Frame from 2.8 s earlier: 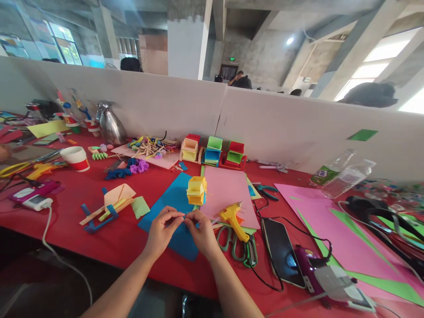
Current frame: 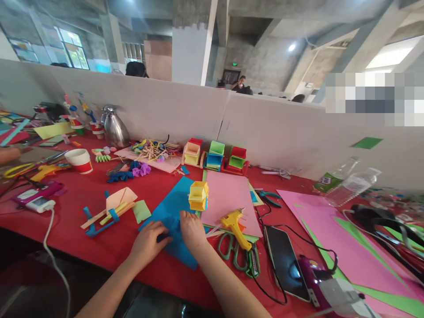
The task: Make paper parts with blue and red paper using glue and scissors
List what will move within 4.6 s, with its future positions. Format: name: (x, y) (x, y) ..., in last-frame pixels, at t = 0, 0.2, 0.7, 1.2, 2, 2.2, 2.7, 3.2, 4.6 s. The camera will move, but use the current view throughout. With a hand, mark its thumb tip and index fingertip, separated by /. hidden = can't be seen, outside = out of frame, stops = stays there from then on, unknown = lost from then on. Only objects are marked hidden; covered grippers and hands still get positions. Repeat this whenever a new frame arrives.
left hand: (172, 237)/(169, 237) (172, 238)/(169, 237) (170, 238)/(167, 238) (169, 237)/(167, 235) (173, 230)/(174, 230) (176, 230)/(176, 231) (175, 230)/(178, 222) (176, 229)/(178, 224) (177, 224)/(182, 222)
right hand: (184, 220)/(180, 219) (186, 220)/(181, 214) (185, 223)/(180, 213) (185, 231)/(179, 227) (182, 227)/(175, 224) (183, 228)/(176, 224) (181, 228)/(175, 216) (178, 233)/(177, 229) (177, 230)/(181, 230)

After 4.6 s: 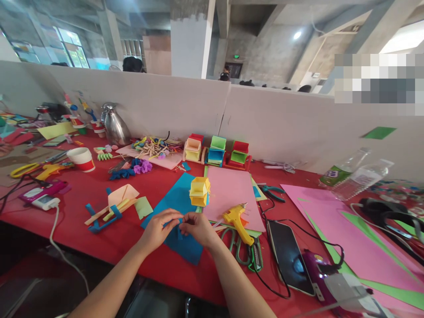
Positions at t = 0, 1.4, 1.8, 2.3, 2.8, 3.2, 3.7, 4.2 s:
blue paper frame piece: (180, 224) (175, 219) (173, 220) stops
peach rolled paper stick: hidden (189, 227) (183, 221) (186, 222) (189, 222) (189, 222) (183, 219) (187, 220)
left hand: (178, 220)/(184, 218) (177, 223)/(181, 207) (174, 223)/(179, 209) (169, 215)/(173, 208) (176, 218)/(181, 216) (169, 216)/(176, 212) (175, 218)/(181, 213) (170, 216)/(180, 213)
right hand: (178, 226)/(182, 226) (198, 232)/(196, 234) (190, 220)/(189, 224) (197, 219)/(194, 218) (214, 199)/(209, 192) (215, 205)/(211, 205) (192, 220)/(189, 222) (195, 222)/(192, 215)

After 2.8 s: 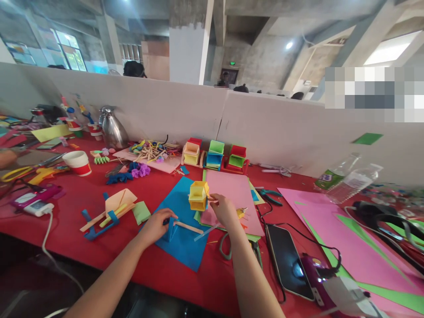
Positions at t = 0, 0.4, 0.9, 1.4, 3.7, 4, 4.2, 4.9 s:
peach rolled paper stick: (189, 227) (189, 227) (182, 223) (186, 224) (181, 236) (181, 236) (180, 247) (158, 228)
yellow hot glue gun: (240, 215) (240, 215) (240, 215) (240, 215) (216, 238) (216, 240) (216, 242) (199, 241)
left hand: (174, 222)/(180, 220) (167, 221)/(174, 216) (173, 223)/(180, 217) (169, 220)/(179, 217) (166, 232)/(165, 215) (176, 244)/(188, 236) (183, 253)/(191, 255) (165, 228)/(164, 224)
right hand: (212, 202)/(208, 196) (214, 208)/(210, 209) (191, 224)/(188, 226) (194, 227)/(191, 219) (213, 257)/(214, 242) unknown

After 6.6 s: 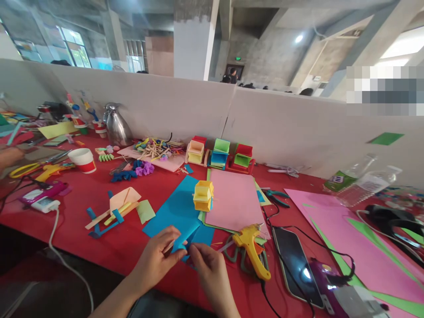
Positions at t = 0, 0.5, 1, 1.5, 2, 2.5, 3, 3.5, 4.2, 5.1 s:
blue paper frame piece: (184, 238) (196, 246) (178, 222) (176, 225) (178, 226) (182, 235) (183, 235) (183, 235) (181, 234) (175, 230)
peach rolled paper stick: (169, 247) (170, 254) (162, 222) (164, 227) (165, 232) (169, 242) (169, 244) (168, 244) (166, 242) hidden
yellow hot glue gun: (249, 243) (249, 243) (247, 240) (267, 248) (208, 257) (203, 259) (203, 260) (204, 260) (204, 264) (250, 240)
left hand: (185, 249)/(185, 247) (188, 259)/(186, 259) (175, 227)/(172, 230) (175, 232)/(173, 224) (174, 233)/(172, 233) (179, 243)/(178, 241) (179, 245)/(178, 242) (178, 244)/(177, 241) (177, 242)/(175, 239) (172, 235)/(171, 236)
right hand: (189, 246)/(182, 253) (190, 252)/(187, 268) (249, 250)/(257, 242) (257, 263)/(243, 246) (207, 265)/(207, 271) (204, 267)/(205, 272) (204, 269)/(205, 275) (204, 270)/(205, 277) (205, 271)/(206, 276) (253, 249)/(257, 239)

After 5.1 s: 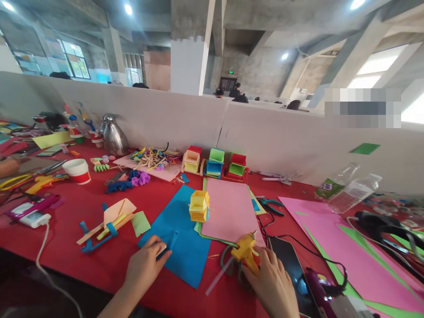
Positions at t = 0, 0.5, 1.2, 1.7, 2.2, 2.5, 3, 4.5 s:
peach rolled paper stick: hidden hidden (190, 250) (182, 240) stops
left hand: (167, 248)/(166, 249) (187, 276)/(183, 243) (170, 250)/(170, 235) (167, 248)/(169, 238) (168, 250)/(169, 237) (168, 250)/(170, 238) (163, 242)/(173, 237) (172, 249)/(172, 245)
right hand: (248, 260)/(252, 249) (182, 273)/(179, 275) (201, 254)/(197, 255) (191, 244)/(187, 244) (190, 245)/(184, 243) (189, 243)/(183, 241) (190, 243)/(184, 242) (190, 241)/(186, 241)

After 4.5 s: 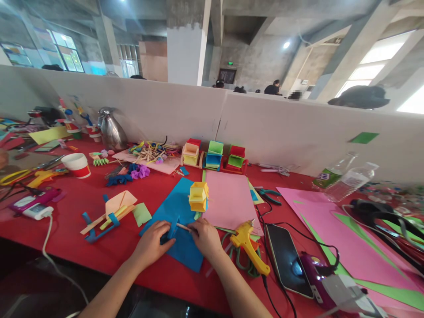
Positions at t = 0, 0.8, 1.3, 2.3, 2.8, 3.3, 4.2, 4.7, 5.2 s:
left hand: (174, 237)/(174, 233) (174, 238)/(174, 234) (173, 238)/(175, 232) (177, 243)/(176, 236) (176, 244)/(176, 234) (175, 244)/(175, 235) (173, 240)/(169, 231) (176, 234)/(171, 226) (174, 233)/(171, 223)
right hand: (191, 230)/(187, 229) (192, 228)/(189, 230) (191, 230)/(187, 231) (186, 229)/(183, 228) (186, 229)/(184, 228) (185, 232)/(180, 227) (211, 222)/(206, 216) (208, 222)/(205, 219) (210, 204)/(208, 205)

